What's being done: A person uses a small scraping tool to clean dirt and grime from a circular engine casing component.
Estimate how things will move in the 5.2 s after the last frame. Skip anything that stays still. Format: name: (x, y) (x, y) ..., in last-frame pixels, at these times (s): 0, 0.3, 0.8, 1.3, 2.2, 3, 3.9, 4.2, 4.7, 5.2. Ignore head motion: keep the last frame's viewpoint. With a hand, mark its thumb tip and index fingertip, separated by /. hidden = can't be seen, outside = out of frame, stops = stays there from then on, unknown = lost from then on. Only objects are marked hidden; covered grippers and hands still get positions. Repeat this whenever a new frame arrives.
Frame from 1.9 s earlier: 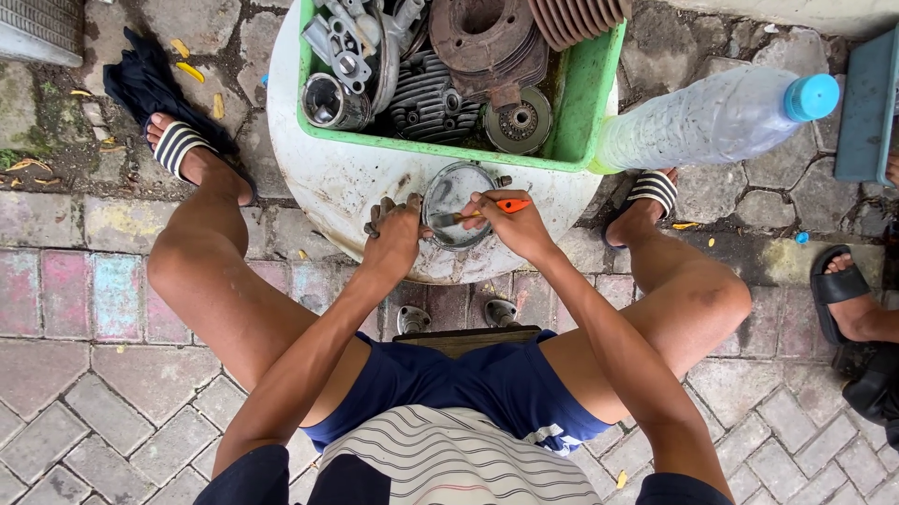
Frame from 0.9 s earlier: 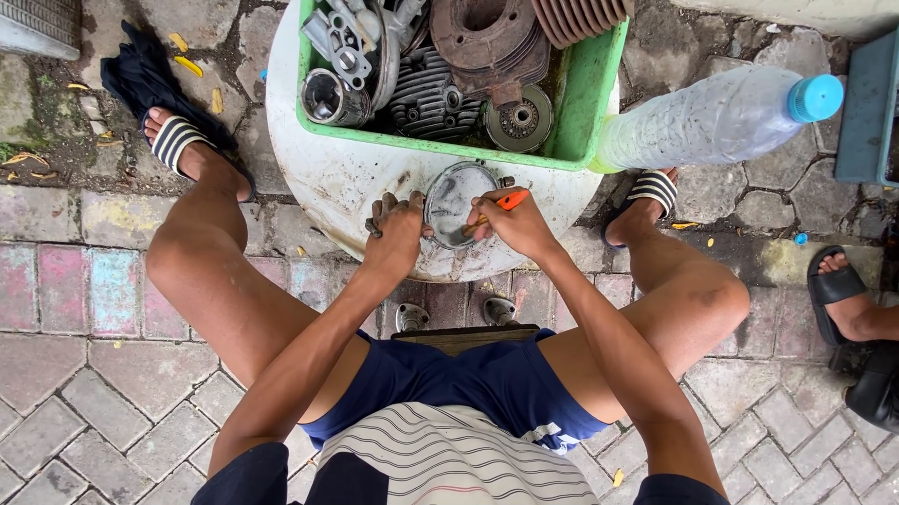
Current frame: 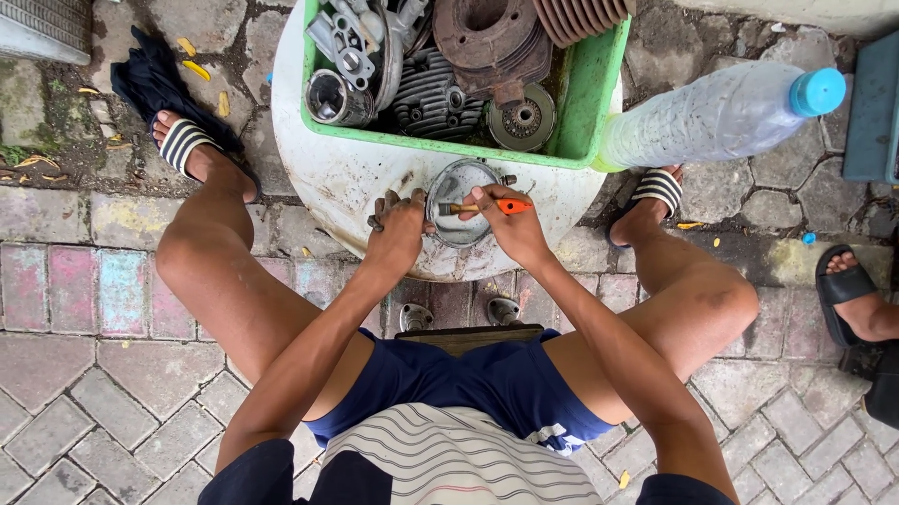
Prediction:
right hand: (473, 190)/(461, 202) (469, 183)/(468, 176) (467, 186)/(454, 187) (474, 189)/(459, 176) (460, 194)/(450, 193) (459, 187)/(451, 188) (470, 181)/(452, 191) (462, 193)/(448, 211) (460, 197)/(451, 217) (469, 191)/(479, 208)

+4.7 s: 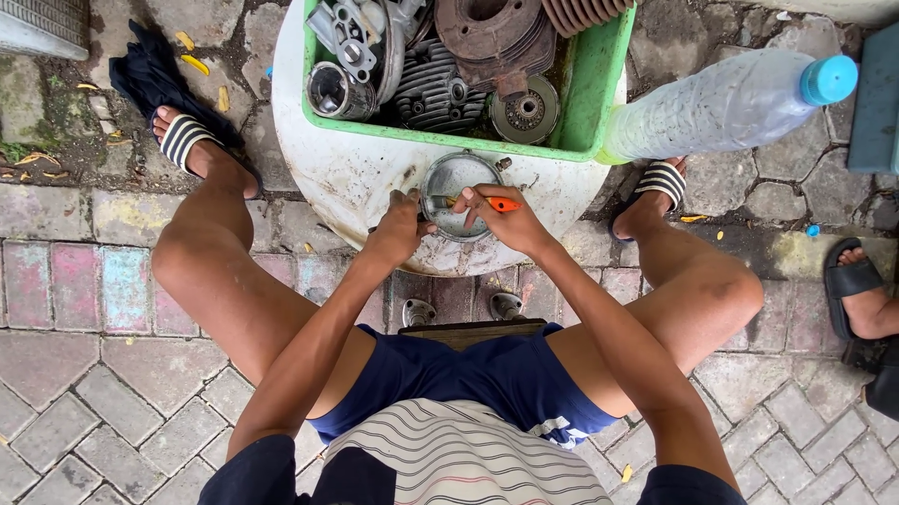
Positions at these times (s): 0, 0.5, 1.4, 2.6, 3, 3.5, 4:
right hand: (465, 193)/(455, 213) (473, 187)/(483, 204) (468, 186)/(467, 194) (461, 186)/(463, 208) (461, 212)/(452, 202) (465, 207)/(464, 209) (460, 213)/(457, 207)

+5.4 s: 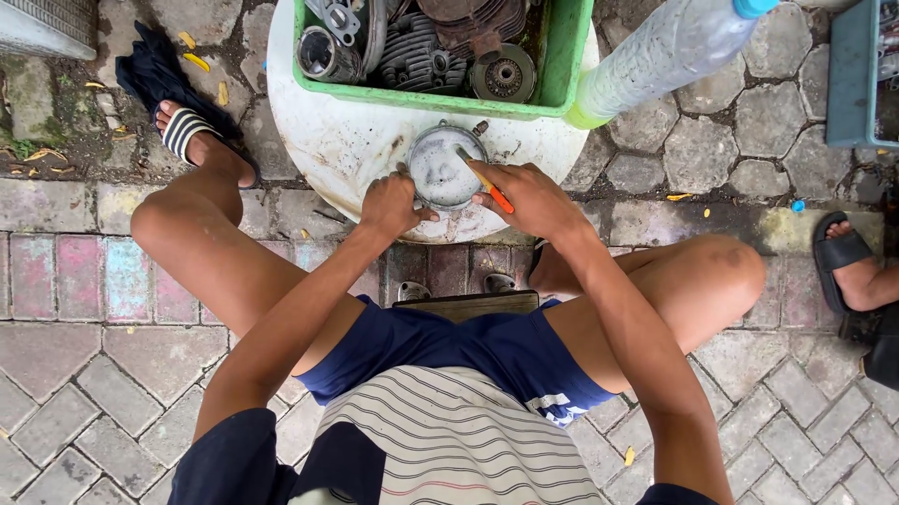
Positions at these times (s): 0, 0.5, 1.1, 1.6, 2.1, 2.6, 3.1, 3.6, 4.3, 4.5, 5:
orange-handled scraping tool: (485, 182) (496, 186) (486, 189) (467, 180) (456, 180) (454, 181) (464, 192) (458, 192) (468, 176) (462, 184) (476, 160)
circular metal engine casing: (448, 167) (460, 173) (457, 169) (458, 166) (456, 160) (454, 157) (460, 152) (457, 159) stops
left hand: (430, 221)/(397, 182) (471, 225)/(440, 221) (417, 213)/(395, 182) (420, 166)/(411, 147) (418, 164)/(417, 145) (422, 173)/(415, 153) (404, 197)/(418, 157) (419, 186)/(414, 176) stops
right hand: (470, 198)/(466, 166) (487, 202)/(480, 175) (484, 203)/(476, 184) (463, 185)/(457, 168) (451, 183)/(439, 168) (447, 183)/(440, 170) (452, 192)/(443, 178) (447, 198)/(431, 182) (451, 174)/(450, 176) (449, 185)/(442, 188) (464, 155)/(453, 152)

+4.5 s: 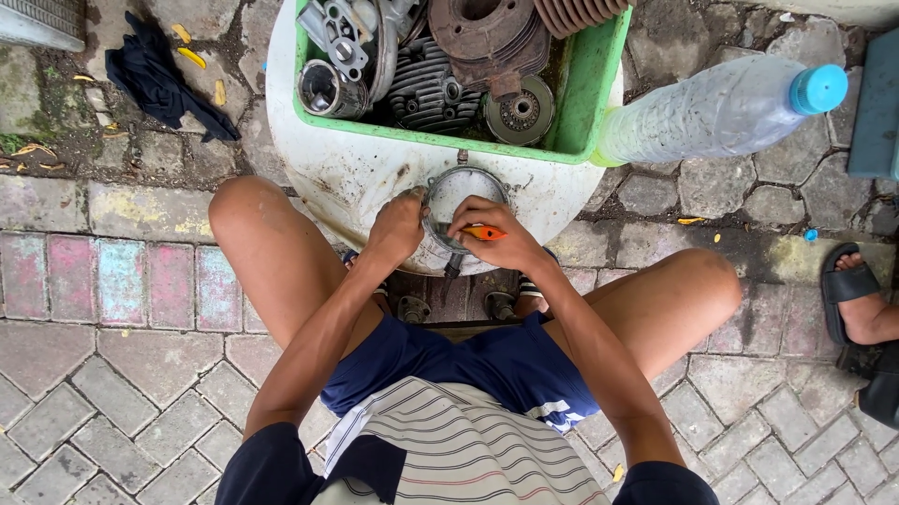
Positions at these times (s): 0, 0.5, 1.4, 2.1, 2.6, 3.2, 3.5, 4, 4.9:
orange-handled scraping tool: (472, 231) (488, 207) (477, 220) (481, 220) (481, 226) (478, 222) (478, 229) (479, 210) (474, 221)
right hand: (457, 232)/(450, 236) (475, 200)/(464, 197) (457, 219)/(450, 223) (459, 221)/(449, 215) (464, 220)/(454, 211) (464, 220)/(452, 208) (461, 225)/(450, 212) (461, 205)/(452, 201) (450, 213)/(446, 231)

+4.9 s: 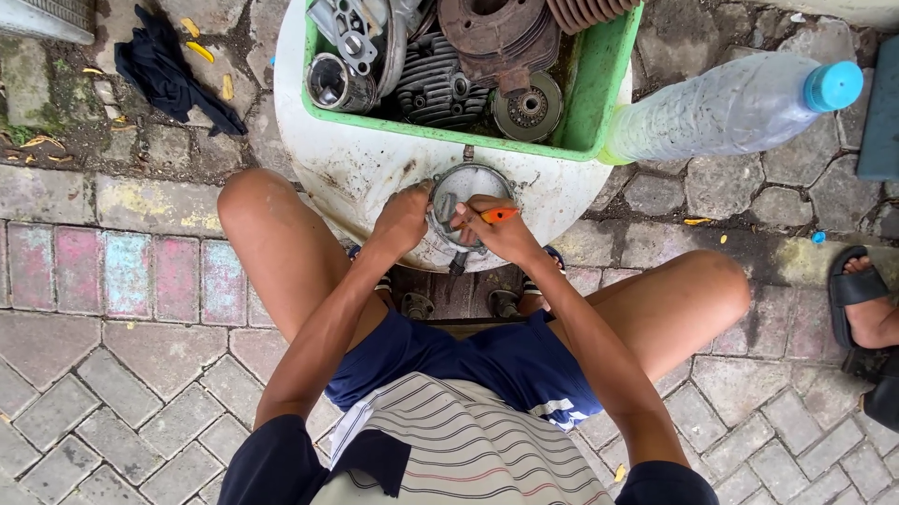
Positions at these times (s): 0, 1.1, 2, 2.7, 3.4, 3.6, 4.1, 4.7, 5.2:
right hand: (457, 209)/(453, 227) (457, 207)/(463, 233) (472, 194)/(466, 195) (464, 202)/(461, 224) (472, 208)/(461, 198) (465, 218)/(447, 224) (474, 199)/(461, 200) (458, 215)/(447, 215) (467, 201)/(449, 210)

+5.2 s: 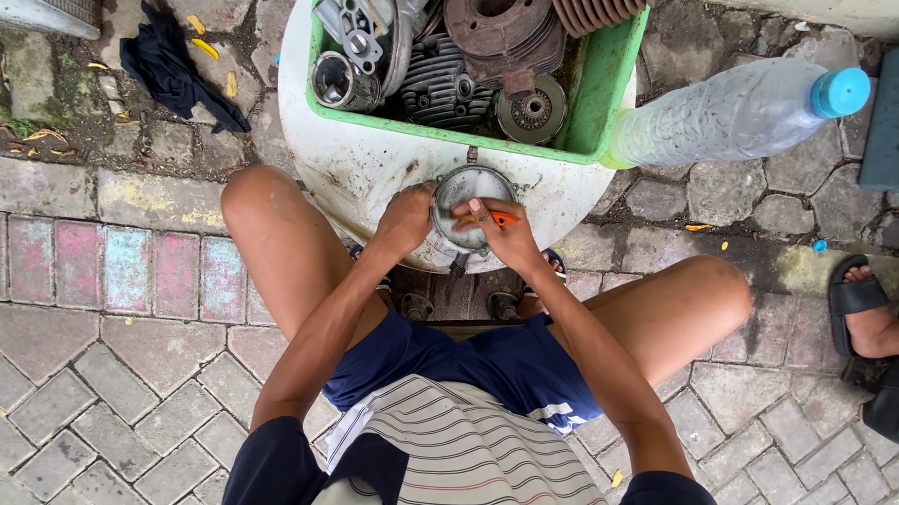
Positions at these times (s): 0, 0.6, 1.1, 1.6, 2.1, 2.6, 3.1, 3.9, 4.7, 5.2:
orange-handled scraping tool: (483, 215) (483, 223) (489, 208) (488, 208) (487, 215) (498, 217) (509, 225) (529, 219) (515, 223) (505, 227)
right hand: (467, 202)/(450, 211) (465, 209)/(461, 235) (473, 193)/(457, 205) (467, 203)/(462, 206) (467, 203)/(468, 224) (478, 202)/(471, 226) (495, 206)/(484, 221) (516, 202)/(500, 211) (495, 220)/(489, 211) (494, 227)/(492, 215)

